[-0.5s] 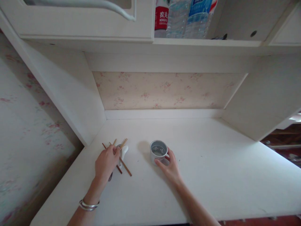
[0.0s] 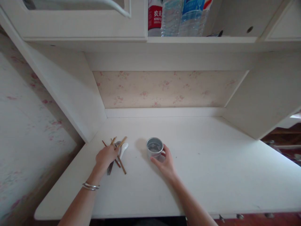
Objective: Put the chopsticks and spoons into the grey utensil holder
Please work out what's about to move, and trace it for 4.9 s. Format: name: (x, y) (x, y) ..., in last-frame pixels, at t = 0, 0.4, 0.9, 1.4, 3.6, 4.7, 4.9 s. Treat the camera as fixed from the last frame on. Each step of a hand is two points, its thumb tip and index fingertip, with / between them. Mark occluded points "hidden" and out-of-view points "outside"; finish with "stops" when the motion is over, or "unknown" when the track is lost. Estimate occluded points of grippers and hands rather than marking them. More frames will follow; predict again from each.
wooden chopstick: (119, 158) (129, 149) (152, 127) (154, 133) (156, 135) stops
wooden chopstick: (114, 158) (114, 158) (114, 158) (114, 158) (102, 153) (139, 125) (161, 122)
left hand: (120, 147)/(116, 153) (129, 136)/(129, 142) (152, 124)/(153, 127) (153, 132)/(154, 135) (160, 159)/(152, 141) (159, 157)/(155, 142) (161, 158)/(156, 142)
right hand: (152, 157)/(160, 144) (152, 158)/(160, 144) (153, 157)/(160, 144) (153, 157)/(160, 143) (109, 154)/(110, 153) (138, 130)/(138, 128) (161, 123)/(158, 124)

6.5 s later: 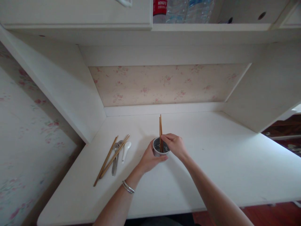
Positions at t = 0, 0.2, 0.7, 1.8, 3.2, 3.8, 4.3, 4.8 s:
wooden chopstick: (115, 155) (115, 155) (115, 155) (117, 153) (162, 133) hidden hidden hidden
left hand: (168, 157)/(161, 139) (168, 157)/(161, 139) (167, 161)/(161, 142) (123, 147)/(120, 151) (164, 133)/(163, 134) (166, 149)/(159, 132) (168, 156)/(158, 136) (167, 157)/(161, 139)
right hand: (162, 136)/(160, 139) (162, 136)/(160, 135) (159, 156)/(160, 142) (161, 158)/(161, 143) (160, 158)/(162, 141) (160, 158)/(161, 141) (164, 149)/(166, 143) (119, 153)/(120, 153)

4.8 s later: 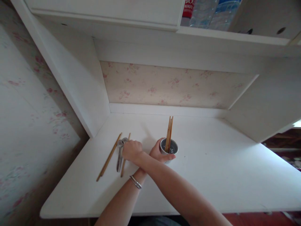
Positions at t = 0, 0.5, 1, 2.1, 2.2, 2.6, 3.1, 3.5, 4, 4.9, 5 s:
wooden chopstick: (125, 156) (127, 151) (165, 120) (173, 135) hidden hidden hidden hidden hidden hidden hidden
dark wooden chopstick: (109, 158) (109, 158) (109, 158) (109, 158) (109, 158) (109, 158) (109, 158) (110, 158) (111, 155) (171, 129) (171, 132)
right hand: (125, 150)/(126, 150) (125, 146)/(126, 148) (163, 125)/(161, 125) (174, 143)/(173, 138) (173, 149)/(173, 137) (172, 156)/(172, 140) stops

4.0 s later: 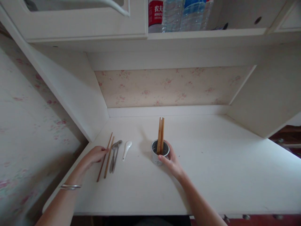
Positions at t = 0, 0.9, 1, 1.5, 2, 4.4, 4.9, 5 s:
dark wooden chopstick: (104, 157) (155, 129) (156, 133) stops
wooden chopstick: (109, 157) (109, 157) (109, 157) (109, 157) (109, 157) (141, 135) (170, 130) (167, 132)
left hand: (114, 148)/(107, 155) (157, 131)/(157, 131) (158, 135)/(158, 135) (157, 136)/(158, 138) (157, 138)/(160, 141) unknown
right hand: (159, 156)/(163, 141) (159, 156)/(162, 140) (159, 156)/(162, 140) (159, 156)/(162, 140) (160, 156)/(162, 140) (133, 140)/(134, 135) (166, 133)/(164, 136) (165, 136)/(162, 139)

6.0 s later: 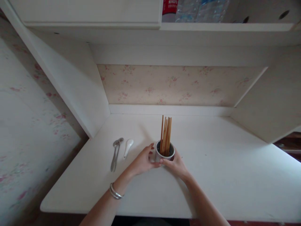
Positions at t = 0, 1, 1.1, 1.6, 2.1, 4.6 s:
grey utensil holder: (165, 153) (164, 153) (165, 153) (165, 152) (165, 153) (157, 150)
metal spoon: (114, 156) (107, 147) (114, 141) (157, 133) (158, 141) (159, 140)
long metal spoon: (118, 154) (118, 154) (118, 154) (118, 154) (118, 154) (160, 139)
right hand: (160, 160)/(162, 144) (160, 159)/(164, 143) (161, 159)/(164, 143) (161, 159)/(164, 143) (161, 159)/(164, 142) (159, 141)/(164, 133)

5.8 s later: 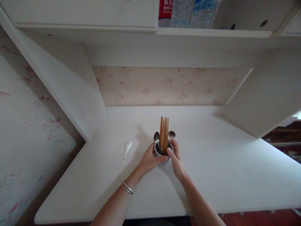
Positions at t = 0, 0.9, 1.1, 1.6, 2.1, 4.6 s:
grey utensil holder: (163, 153) (164, 155) (165, 154) (165, 155) (165, 155) (208, 137)
white ceramic spoon: (127, 149) (129, 146) (128, 147) (132, 136) (160, 137) (215, 133)
left hand: (169, 158)/(163, 143) (132, 147)/(130, 146) (129, 150)/(125, 150) (132, 138)/(131, 143) (162, 135)/(162, 138) (152, 148)/(152, 152)
right hand: (168, 148)/(170, 139) (164, 155)/(166, 141) (164, 155)/(166, 141) (164, 155)/(166, 141) (164, 155)/(166, 141) (202, 144)/(225, 139)

